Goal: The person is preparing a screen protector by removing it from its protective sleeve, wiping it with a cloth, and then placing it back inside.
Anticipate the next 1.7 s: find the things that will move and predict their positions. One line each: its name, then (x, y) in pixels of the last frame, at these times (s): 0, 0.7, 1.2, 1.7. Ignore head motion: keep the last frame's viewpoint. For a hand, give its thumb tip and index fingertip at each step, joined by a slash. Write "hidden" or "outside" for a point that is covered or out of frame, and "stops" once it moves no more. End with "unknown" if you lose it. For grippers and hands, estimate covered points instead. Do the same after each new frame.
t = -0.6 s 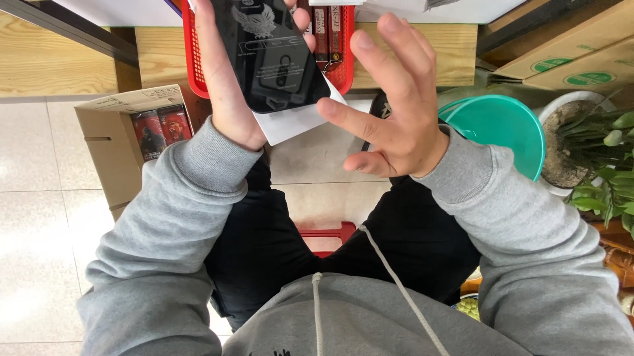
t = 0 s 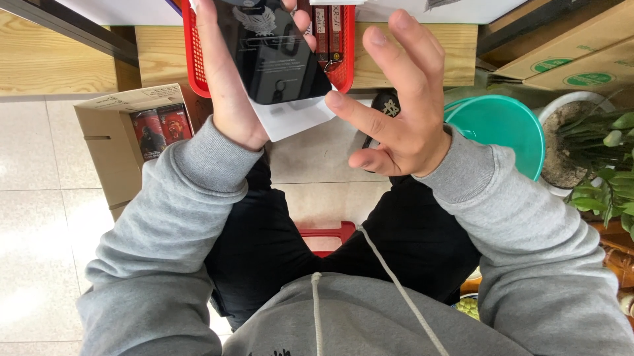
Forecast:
black glass screen protector: (269, 42) (306, 72) (337, 92) (343, 88)
white protective sleeve: (292, 114) (284, 80) (311, 88) (323, 72)
left hand: (200, 0)/(285, 10) (272, 8)/(290, 11) (329, 55)/(336, 6) (371, 104)/(342, 5)
right hand: (364, 169)/(326, 98) (352, 192)/(304, 136) (369, 127)/(328, 65) (386, 77)/(365, 12)

